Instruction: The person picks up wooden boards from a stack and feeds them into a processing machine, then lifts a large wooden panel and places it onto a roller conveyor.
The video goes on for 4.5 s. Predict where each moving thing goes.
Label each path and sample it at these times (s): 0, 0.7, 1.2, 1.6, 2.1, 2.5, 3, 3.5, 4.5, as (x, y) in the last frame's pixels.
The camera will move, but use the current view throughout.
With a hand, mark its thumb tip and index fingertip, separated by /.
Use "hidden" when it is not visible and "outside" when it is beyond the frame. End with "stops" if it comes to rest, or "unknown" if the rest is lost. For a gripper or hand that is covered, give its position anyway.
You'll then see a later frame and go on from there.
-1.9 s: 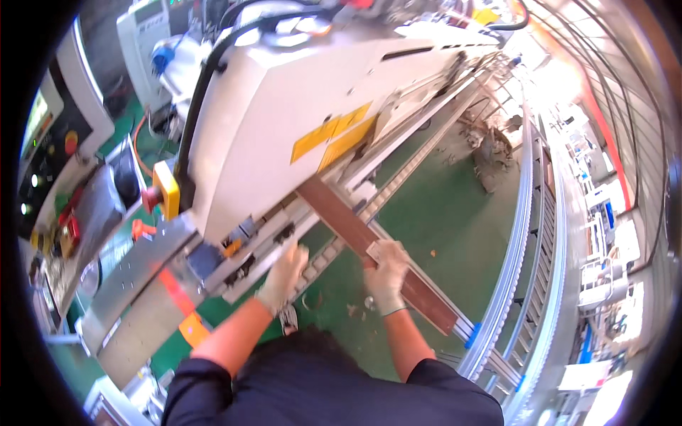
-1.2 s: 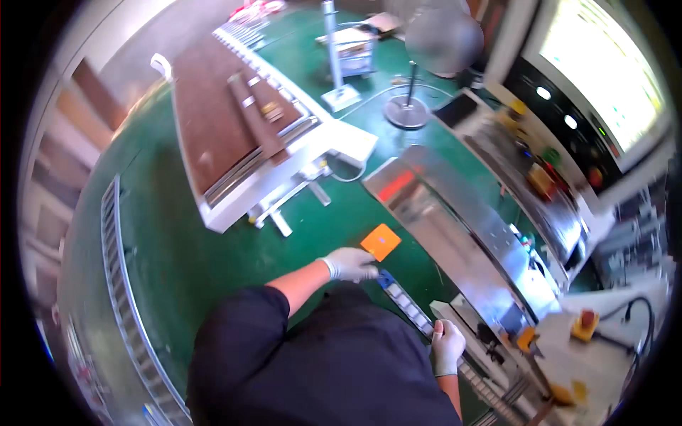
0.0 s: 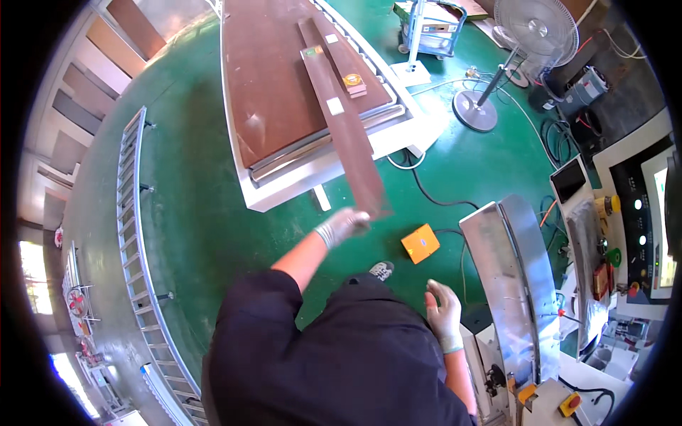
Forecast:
wide brown board with green and orange stickers: (342, 128) (422, 225) (505, 323) (486, 366) (492, 399) (499, 406) (499, 416) (495, 414) (474, 391)
left hand: (366, 216)/(368, 218) (361, 160)/(373, 161) (486, 254)/(486, 259) (495, 315)/(493, 319) (505, 213)/(501, 233) (504, 213)/(495, 233) (499, 267)/(499, 262) (515, 249)/(507, 256) (494, 370)/(485, 372)
right hand: (428, 296)/(433, 283) (476, 334)/(482, 323) outside outside outside outside outside outside (377, 414)/(362, 413)

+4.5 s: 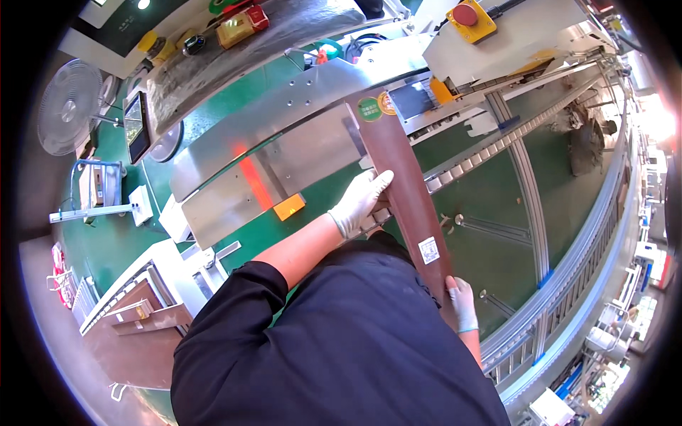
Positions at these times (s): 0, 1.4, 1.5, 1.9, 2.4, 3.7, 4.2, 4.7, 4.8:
wide brown board with green and orange stickers: (410, 202) (501, 158) (510, 158) (538, 148) (538, 148) hidden hidden hidden hidden
wide brown board with white label: (149, 322) (149, 322) (149, 322) (149, 322) (149, 322) (177, 346) (198, 345) (210, 297) (246, 261)
left hand: (386, 169)/(394, 174) (460, 112)/(459, 119) (469, 109)/(468, 116) (460, 146)/(453, 148) (273, 241)/(272, 239) (261, 287)/(260, 272) (200, 310)/(200, 293) (177, 260)/(181, 246) (199, 223)/(207, 209)
right hand: (448, 282)/(450, 291) (518, 207)/(513, 219) (523, 202)/(518, 212) (499, 147)/(505, 138) (422, 168)/(427, 169) (277, 259)/(269, 253) (306, 254)/(300, 239) (450, 225)/(454, 224) (462, 232)/(469, 238)

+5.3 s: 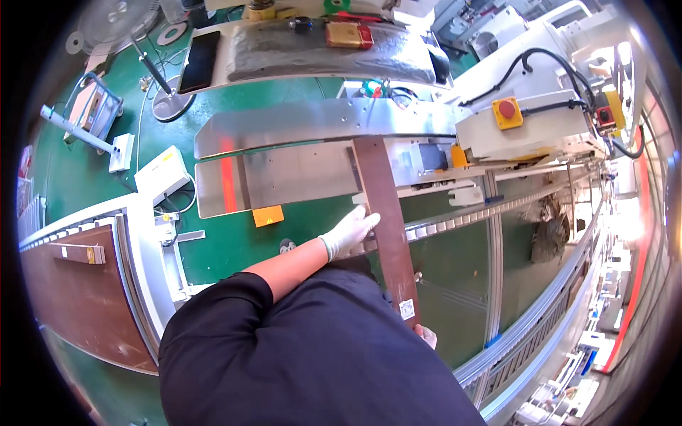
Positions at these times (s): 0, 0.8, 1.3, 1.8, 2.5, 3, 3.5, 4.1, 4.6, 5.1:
wide brown board with white label: (391, 236) (444, 212) (496, 219) (521, 232) (538, 208) hidden hidden hidden hidden hidden
narrow brown board with orange sticker: (77, 252) (77, 252) (77, 252) (77, 252) (77, 252) (77, 252) (74, 251) (77, 253) (87, 257) (101, 275)
left hand: (376, 215)/(375, 212) (420, 187)/(422, 198) (458, 178)/(457, 188) (467, 178)/(461, 183) (229, 229)/(232, 226) (172, 280)/(172, 281) (103, 246)/(93, 242) (116, 257)/(108, 249) (126, 260)/(114, 271) (157, 274)/(158, 277)
right hand: (416, 325)/(413, 335) (446, 317)/(438, 326) (476, 293)/(469, 304) (502, 248)/(508, 245) (412, 221)/(414, 219) (351, 227)/(358, 228) (355, 227)/(363, 231) (361, 225)/(367, 227) (349, 224)/(354, 224) (330, 227)/(330, 222)

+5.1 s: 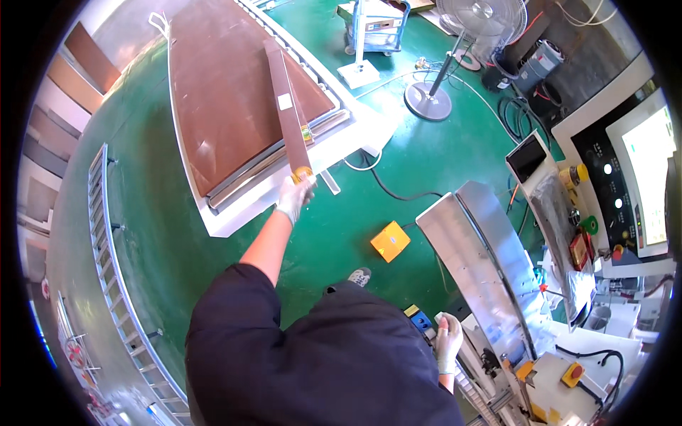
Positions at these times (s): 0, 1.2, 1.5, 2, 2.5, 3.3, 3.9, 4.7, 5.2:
narrow brown board with orange sticker: (288, 113) (479, 301) (475, 353) (485, 374) (490, 409) outside outside hidden hidden
narrow brown board with green and yellow sticker: (302, 119) (302, 119) (302, 119) (302, 119) (302, 119) (302, 119) (302, 119) (286, 90) (325, 161)
left hand: (313, 177)/(307, 178) (464, 237)/(466, 242) (479, 338)/(477, 339) (486, 362)/(476, 367) (498, 382)/(492, 385) (465, 378)/(460, 372) (406, 241)/(393, 241) (287, 140)/(293, 146) (358, 244)/(362, 246)
right hand: (442, 318)/(443, 315) (436, 389)/(430, 391) (409, 403)/(395, 408) (418, 418)/(400, 421) outside (477, 388)/(475, 389) (457, 355)/(455, 359) (449, 336)/(449, 338) (423, 287)/(417, 284)

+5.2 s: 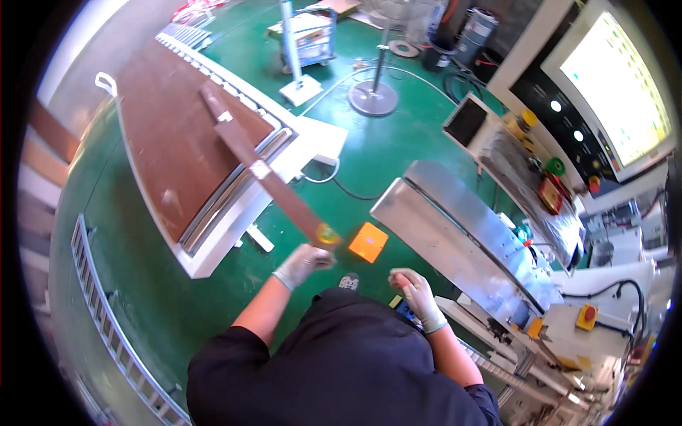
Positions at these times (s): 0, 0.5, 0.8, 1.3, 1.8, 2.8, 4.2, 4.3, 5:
narrow brown board with green and yellow sticker: (271, 181) (354, 242) (441, 281) (481, 348) (509, 354) (526, 398) hidden hidden hidden
short narrow brown board with white label: (218, 109) (218, 109) (218, 109) (218, 109) (218, 109) (218, 109) hidden hidden (259, 151)
left hand: (326, 252)/(331, 253) (336, 228)/(349, 227) (391, 220)/(399, 223) (483, 320)/(479, 324) (500, 327)/(496, 334) (530, 355)/(524, 358) (276, 186)/(272, 191) (291, 177)/(287, 182) (286, 191)/(287, 194)
right hand: (399, 277)/(393, 275) (432, 300)/(427, 290) (444, 379)/(445, 376) (397, 412)/(387, 415) (434, 415)/(423, 422) (485, 425)/(479, 425) (468, 330)/(467, 333) (466, 329)/(466, 333) (443, 309)/(442, 314)

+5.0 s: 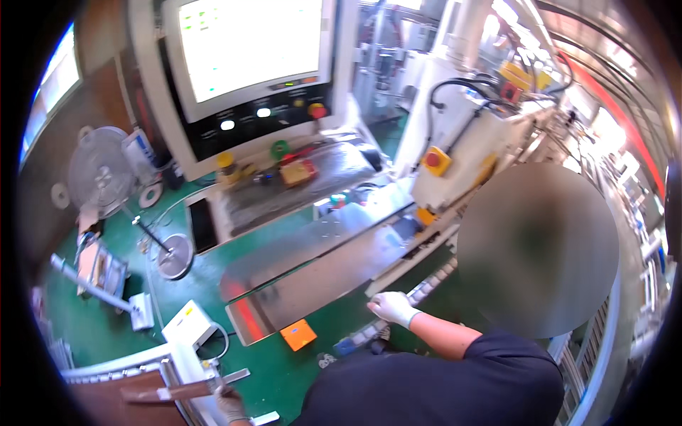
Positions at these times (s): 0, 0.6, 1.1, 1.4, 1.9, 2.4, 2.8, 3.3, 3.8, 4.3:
short narrow brown board with white label: (170, 393) (222, 342) (348, 313) (410, 304) (439, 264) (457, 245) (484, 235) (503, 220) (519, 211) hidden
left hand: (217, 387)/(220, 387) (303, 352)/(310, 346) (265, 302)/(271, 291) (377, 282)/(382, 280) (401, 260)/(406, 267) (423, 245)/(427, 251) (444, 228)/(445, 236) (456, 241)/(449, 247) (353, 325)/(346, 329) (342, 334)/(341, 333)
right hand: (369, 308)/(375, 308) (305, 345)/(294, 339) (436, 343)/(434, 344) (442, 366)/(445, 371) (465, 320)/(463, 325) (479, 301)/(477, 308) (496, 276)/(493, 284) (504, 240)/(509, 236) (410, 306)/(409, 300) (361, 335)/(356, 328)

